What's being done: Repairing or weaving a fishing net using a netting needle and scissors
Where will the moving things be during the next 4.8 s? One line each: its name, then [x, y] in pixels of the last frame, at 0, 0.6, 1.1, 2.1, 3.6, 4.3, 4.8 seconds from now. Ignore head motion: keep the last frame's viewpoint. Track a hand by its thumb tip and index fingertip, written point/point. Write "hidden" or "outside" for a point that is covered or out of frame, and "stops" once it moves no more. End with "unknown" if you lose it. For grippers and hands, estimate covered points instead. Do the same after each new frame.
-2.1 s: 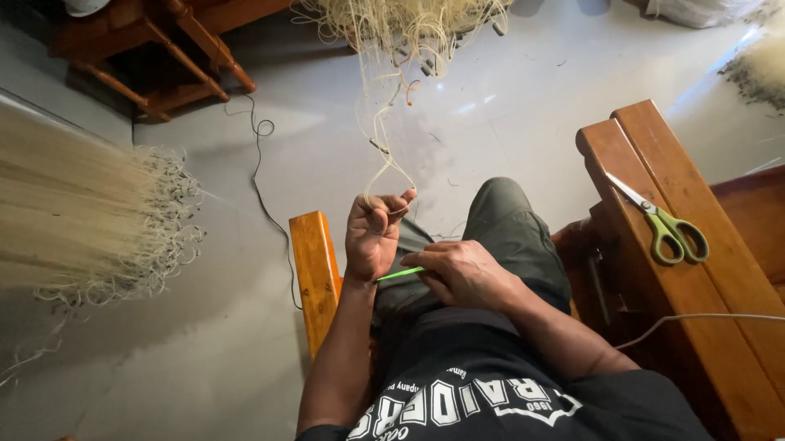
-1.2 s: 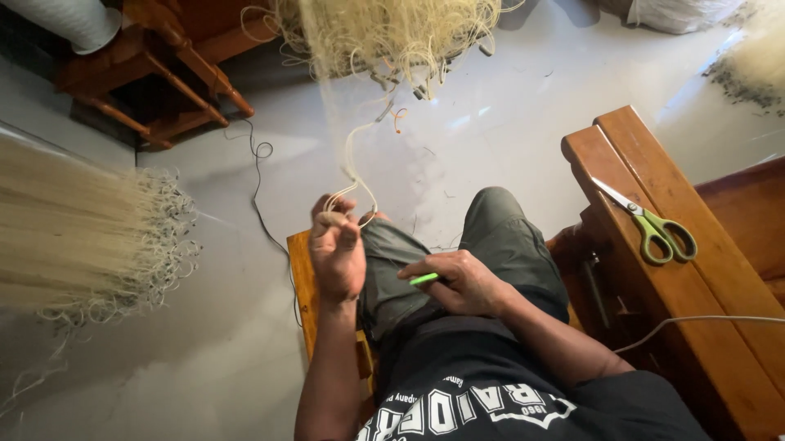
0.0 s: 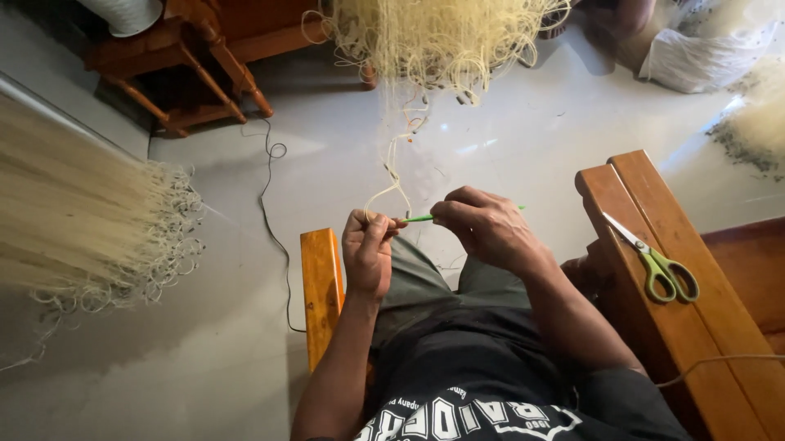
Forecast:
green netting needle: [444, 217] [415, 231] [496, 208] [446, 285] [490, 232] [508, 228] [662, 247]
pale fishing net with weighted cord: [395, 179] [412, 184] [398, 181] [399, 177] [416, 173] stops
left hand: [381, 217]/[378, 227] [397, 229]/[396, 233] [384, 219]/[388, 229] [426, 238]/[398, 231] [421, 210]/[420, 220] [435, 215]/[421, 223] [434, 228]/[425, 222]
right hand: [439, 218]/[430, 213] [413, 241]/[400, 229] [499, 224]/[497, 203] [450, 309]/[422, 276] [474, 245]/[467, 230] [497, 226]/[477, 215] [690, 247]/[643, 218]

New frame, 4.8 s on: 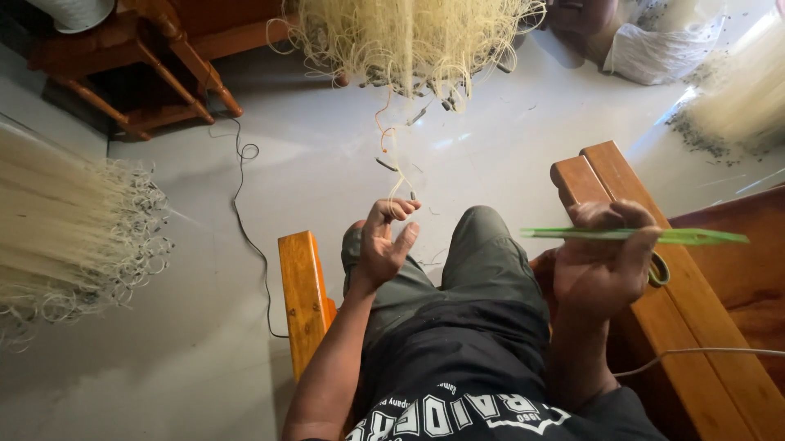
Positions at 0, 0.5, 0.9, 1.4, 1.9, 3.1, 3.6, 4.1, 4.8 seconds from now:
green netting needle: [632, 235] [494, 224] [448, 254] [337, 219] [338, 218] [380, 214] [383, 212] stops
green-handled scissors: [653, 265] [653, 265] [653, 265] [618, 238] [622, 238] [499, 207] stops
pale fishing net with weighted cord: [396, 170] [409, 168] [408, 169] [368, 159] [381, 160] [416, 166] [422, 165] stops
left hand: [412, 225]/[403, 220] [456, 261]/[431, 216] [432, 262]/[438, 217] [362, 197]/[367, 198] [366, 199]/[368, 201] [422, 201]/[421, 207] [424, 203]/[424, 207] [427, 206]/[426, 207] [432, 207]/[431, 209]
right hand: [657, 234]/[614, 208] [489, 239]/[472, 232] [420, 258]/[418, 238] [635, 257]/[633, 226] [633, 268]/[640, 244] [503, 221]/[493, 195] [507, 219]/[495, 195] [506, 216]/[495, 195] [514, 219]/[502, 196]

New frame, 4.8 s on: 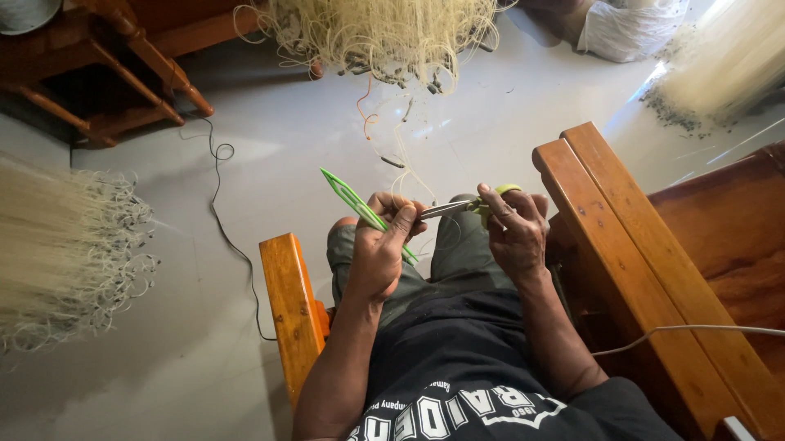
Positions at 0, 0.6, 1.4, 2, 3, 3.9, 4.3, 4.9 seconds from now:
green netting needle: [367, 214] [369, 215] [384, 215] [379, 216] [376, 216] [402, 207] [467, 208] [604, 155]
green-handled scissors: [476, 205] [477, 204] [497, 201] [482, 207] [484, 207] [612, 215] [626, 217] [626, 217]
pale fishing net with weighted cord: [401, 167] [403, 169] [418, 168] [413, 168] [408, 165] [426, 145] [439, 161] [476, 159]
left hand: [411, 206]/[410, 207] [414, 210]/[412, 210] [424, 210]/[422, 211] [416, 207]/[417, 211] [412, 206]/[411, 209] [432, 195]/[440, 189] [486, 201]/[486, 196] [510, 224]/[495, 211]
right hand: [496, 210]/[482, 189] [497, 208]/[480, 185] [517, 209]/[504, 186] [494, 218]/[481, 187] [499, 216]/[488, 189] [622, 220]/[628, 208] [515, 217]/[516, 200] [627, 145]/[599, 143]

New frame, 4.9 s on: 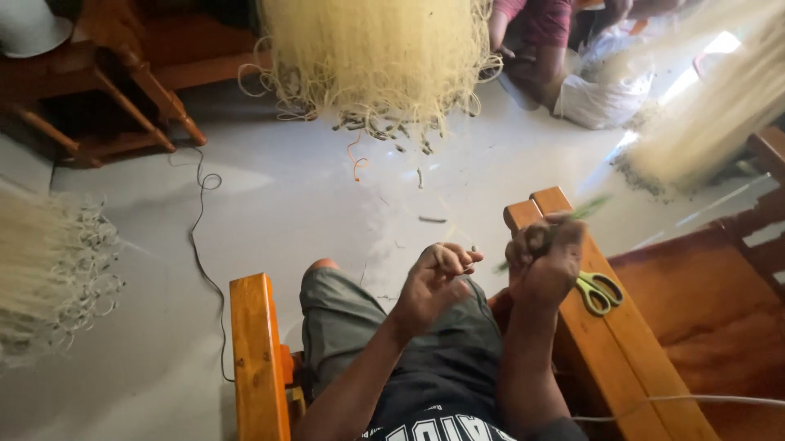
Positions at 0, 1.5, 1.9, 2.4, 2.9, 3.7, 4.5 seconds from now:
green netting needle: [558, 228] [542, 217] [548, 225] [619, 244] [494, 220] [555, 232] [535, 224]
pale fishing net with weighted cord: [442, 222] [372, 221] [378, 224] [410, 240] [363, 214] [345, 195] [338, 187]
left hand: [470, 287]/[457, 273] [213, 222]/[212, 213] [205, 231]/[208, 223] [279, 225]/[259, 235] [347, 243]/[344, 241] [251, 173]/[254, 163] [210, 151]/[201, 153]
right hand: [577, 221]/[553, 217] [536, 189]/[534, 187] [541, 195]/[543, 193] [625, 205]/[622, 209] [493, 209]/[484, 207] [553, 206]/[540, 194] [534, 198]/[516, 190]

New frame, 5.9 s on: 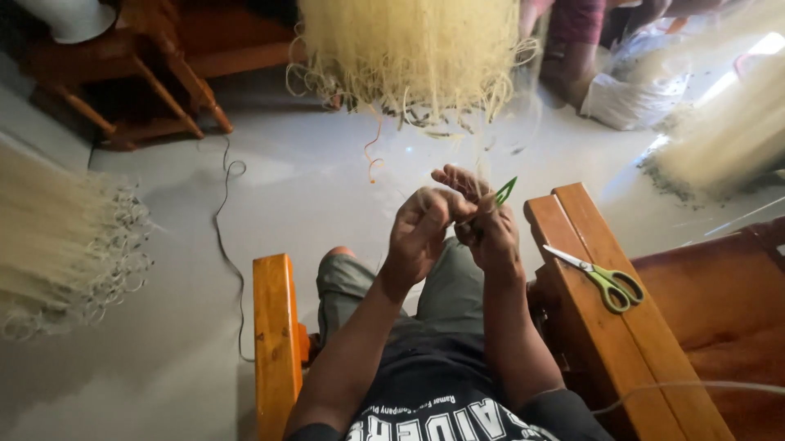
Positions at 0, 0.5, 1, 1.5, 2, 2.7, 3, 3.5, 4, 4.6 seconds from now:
green netting needle: [498, 200] [497, 208] [623, 228] [531, 180] [443, 204] [443, 195] [440, 192] [439, 177] [440, 177] [450, 183]
pale fishing net with weighted cord: [451, 153] [419, 130] [427, 143] [361, 134] [375, 144] [377, 147] [382, 140] stops
left hand: [441, 204]/[441, 221] [370, 163]/[391, 170] [306, 99]/[293, 87] [342, 166]/[328, 162] [371, 182]/[357, 180] [366, 195]/[361, 188] [355, 185]/[352, 178] [334, 171]/[337, 163] [356, 165]/[351, 152] [387, 191]/[391, 171]
right hand: [496, 190]/[454, 169] [471, 186]/[460, 181] [629, 189]/[619, 184] [515, 169]/[520, 134] [403, 188]/[394, 173] [415, 174]/[404, 183] [414, 175]/[402, 184] [415, 158]/[403, 172] [413, 161]/[405, 178] [411, 171]/[410, 188]

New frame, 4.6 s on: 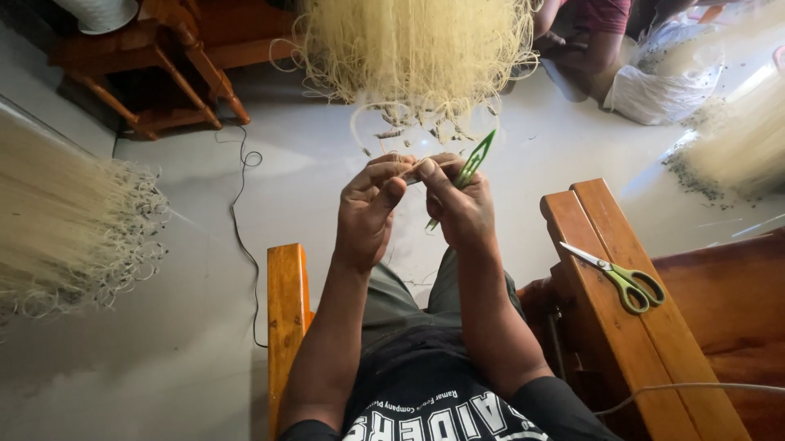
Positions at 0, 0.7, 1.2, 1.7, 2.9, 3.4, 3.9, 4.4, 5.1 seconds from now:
green netting needle: [464, 176] [452, 164] [435, 146] [450, 153] [459, 176] [468, 179] [467, 175] [477, 172] [471, 175]
pale fishing net with weighted cord: [395, 132] [388, 134] [386, 131] [388, 126] [397, 140] [403, 131] [401, 126] [410, 122] [412, 130]
left hand: [400, 183]/[404, 164] [378, 177]/[385, 180] [389, 189]/[374, 179] [380, 162]/[364, 166] [400, 189]/[391, 183] [409, 193]/[394, 183] [385, 172]/[391, 174] [404, 174]/[402, 168] [390, 182]/[384, 183]
right hand: [424, 164]/[422, 181] [401, 170]/[397, 157] [388, 157]/[389, 153] [404, 158]/[403, 160] [434, 160]/[416, 169] [413, 189]/[423, 187] [426, 174]/[421, 176] [434, 165]/[427, 168] [436, 165]/[422, 169]

